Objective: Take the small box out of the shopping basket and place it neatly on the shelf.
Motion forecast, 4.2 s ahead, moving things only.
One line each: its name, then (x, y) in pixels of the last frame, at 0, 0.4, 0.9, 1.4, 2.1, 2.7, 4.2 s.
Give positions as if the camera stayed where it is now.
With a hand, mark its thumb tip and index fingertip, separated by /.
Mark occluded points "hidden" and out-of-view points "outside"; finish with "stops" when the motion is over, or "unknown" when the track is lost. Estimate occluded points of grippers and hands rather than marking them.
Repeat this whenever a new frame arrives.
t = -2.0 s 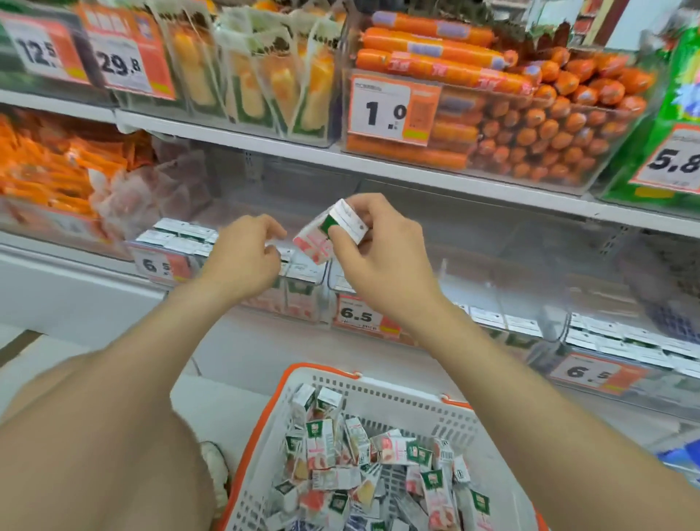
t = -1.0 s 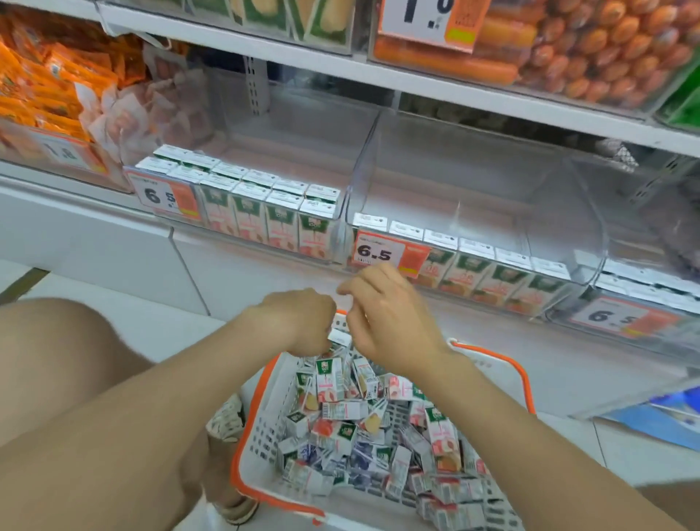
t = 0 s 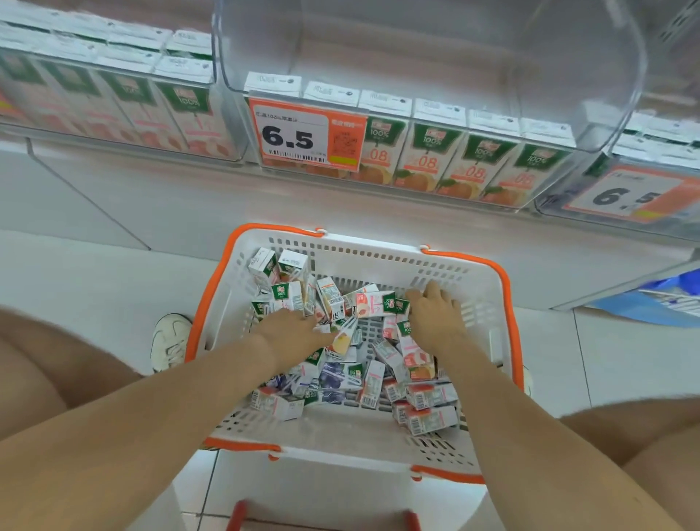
peach juice carton: (314, 330) (321, 325) (331, 317) (331, 245) (83, 57) outside outside
peach juice carton: hidden hidden (398, 276) (391, 226) (175, 66) outside outside
left hand: (284, 340)/(337, 327) (280, 341)/(329, 319) (333, 293)/(341, 286) (316, 196)/(343, 214) outside outside outside
right hand: (421, 321)/(410, 296) (430, 316)/(419, 313) (399, 295)/(417, 277) (362, 248)/(376, 199) outside outside outside/(48, 4)

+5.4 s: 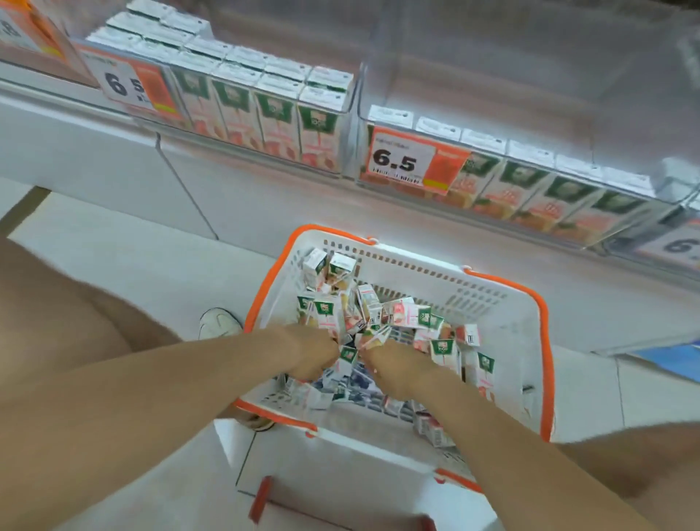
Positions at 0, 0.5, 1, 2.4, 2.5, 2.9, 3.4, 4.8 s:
peach juice carton: hidden hidden (319, 371) (216, 1) (224, 18) (227, 21) stops
grape juice carton: hidden hidden (377, 347) (310, 52) (310, 54) (331, 51) (505, 125) hidden

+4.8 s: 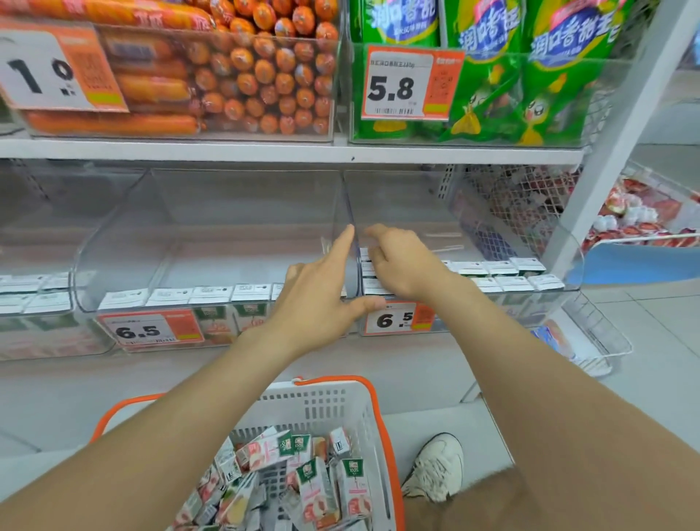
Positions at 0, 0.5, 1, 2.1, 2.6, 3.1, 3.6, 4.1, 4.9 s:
peach juice carton: hidden hidden hidden (190, 459) outside (1, 261) hidden hidden hidden
peach juice carton: (312, 487) (312, 487) hidden (237, 445) (23, 341) outside (19, 241) (27, 263) (35, 255)
left hand: (386, 294)/(350, 221) (259, 385)/(273, 388) (198, 526)/(221, 516) (177, 455)/(202, 418) outside outside/(17, 240) outside/(2, 278) outside outside
right hand: (385, 255)/(370, 240) (284, 427)/(282, 433) (318, 480)/(305, 465) (223, 418)/(222, 408) (29, 327)/(27, 290) (0, 238)/outside (8, 226)/(29, 214) (44, 253)/(40, 252) (52, 250)/(37, 245)

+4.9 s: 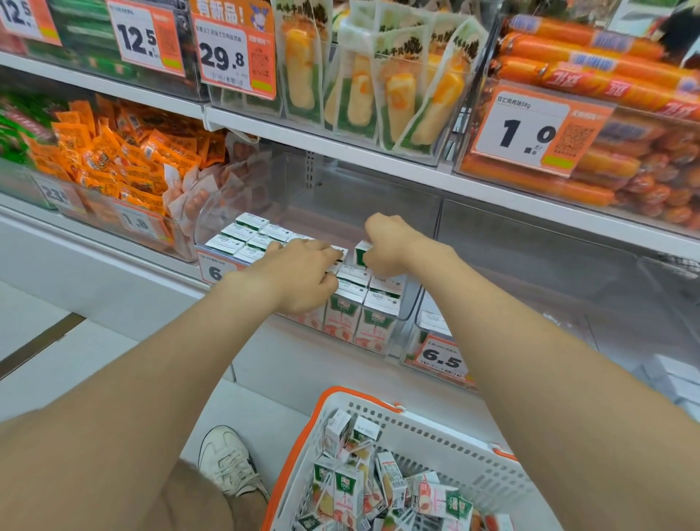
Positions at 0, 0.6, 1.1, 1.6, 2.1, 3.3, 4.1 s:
grape juice carton: hidden hidden hidden hidden hidden (441, 336) (479, 325)
left hand: (327, 273)/(330, 263) (370, 342)/(353, 342) (340, 517)/(345, 519) outside outside (453, 298)/(450, 295) (492, 284)/(483, 287)
right hand: (376, 254)/(378, 249) (398, 327)/(383, 317) outside outside/(383, 524) outside (530, 331)/(543, 309) (481, 285)/(462, 292)

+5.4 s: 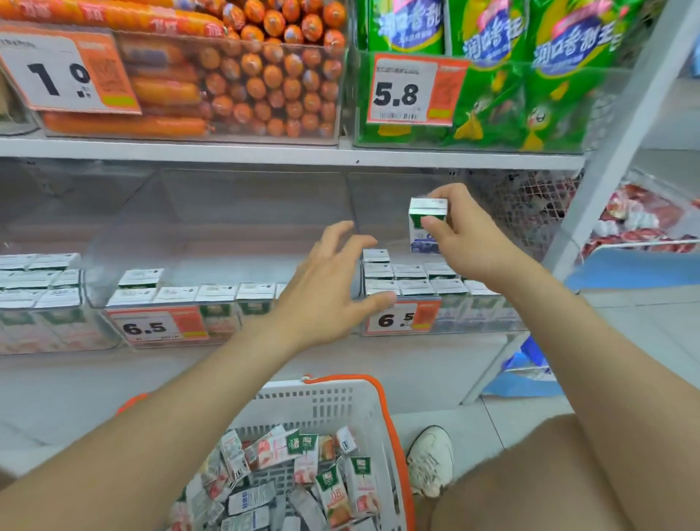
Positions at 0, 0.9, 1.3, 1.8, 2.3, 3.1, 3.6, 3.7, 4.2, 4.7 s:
grape juice carton: (428, 224) (410, 248) (404, 256) stops
grape juice carton: (252, 498) (252, 498) (252, 498) (252, 498) (242, 501) (223, 506) (215, 498) (206, 488) (67, 418) outside
peach juice carton: (279, 449) (279, 449) (279, 449) (279, 449) (279, 449) (270, 457) (263, 464) (249, 452) (123, 378) (10, 223)
left hand: (396, 297)/(375, 242) (325, 299)/(322, 250) (239, 434)/(243, 434) (228, 520)/(240, 503) outside/(252, 499) (229, 516)/(221, 492) (220, 468)/(213, 460) (212, 461)/(207, 450) (40, 411)/(65, 404) outside
right hand: (430, 217)/(431, 204) (361, 276)/(359, 275) (288, 465)/(296, 475) (302, 464)/(291, 458) (301, 471)/(283, 426) (293, 492)/(271, 461) (253, 434)/(251, 434) (242, 419)/(238, 431) (129, 340)/(136, 343) (24, 233)/(26, 207)

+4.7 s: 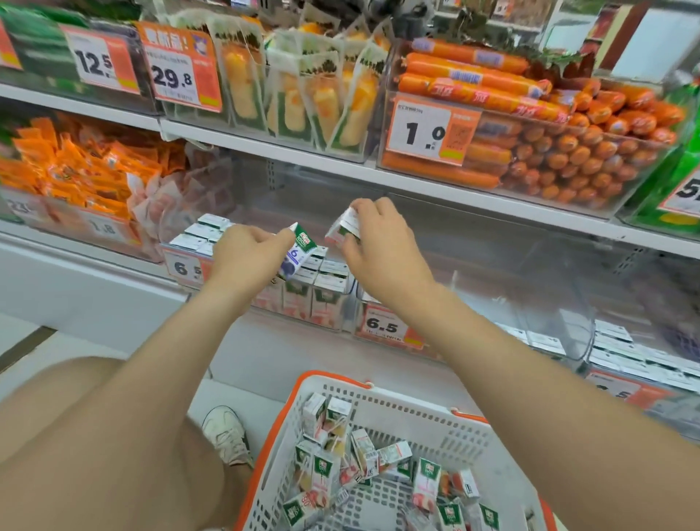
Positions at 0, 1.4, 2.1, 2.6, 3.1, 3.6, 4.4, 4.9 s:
grape juice carton: (293, 251) (461, 275) (689, 310) (635, 336) (651, 344) stops
peach juice carton: (345, 227) (345, 259) stops
grape juice carton: outside outside outside outside outside hidden hidden (420, 437)
peach juice carton: (485, 518) (485, 518) (485, 518) (485, 518) (485, 518) (480, 526) outside (470, 440)
left hand: (281, 238)/(290, 268) (445, 276)/(448, 257) (624, 375)/(610, 341) (619, 378)/(602, 368) (528, 425)/(524, 424) (387, 527)/(392, 527) outside/(368, 507) (418, 416)/(427, 407)
right hand: (353, 236)/(354, 216) (476, 272)/(461, 251) outside (669, 348)/(627, 322) (585, 411)/(575, 426) (487, 515)/(480, 523) outside/(466, 513) (472, 411)/(463, 416)

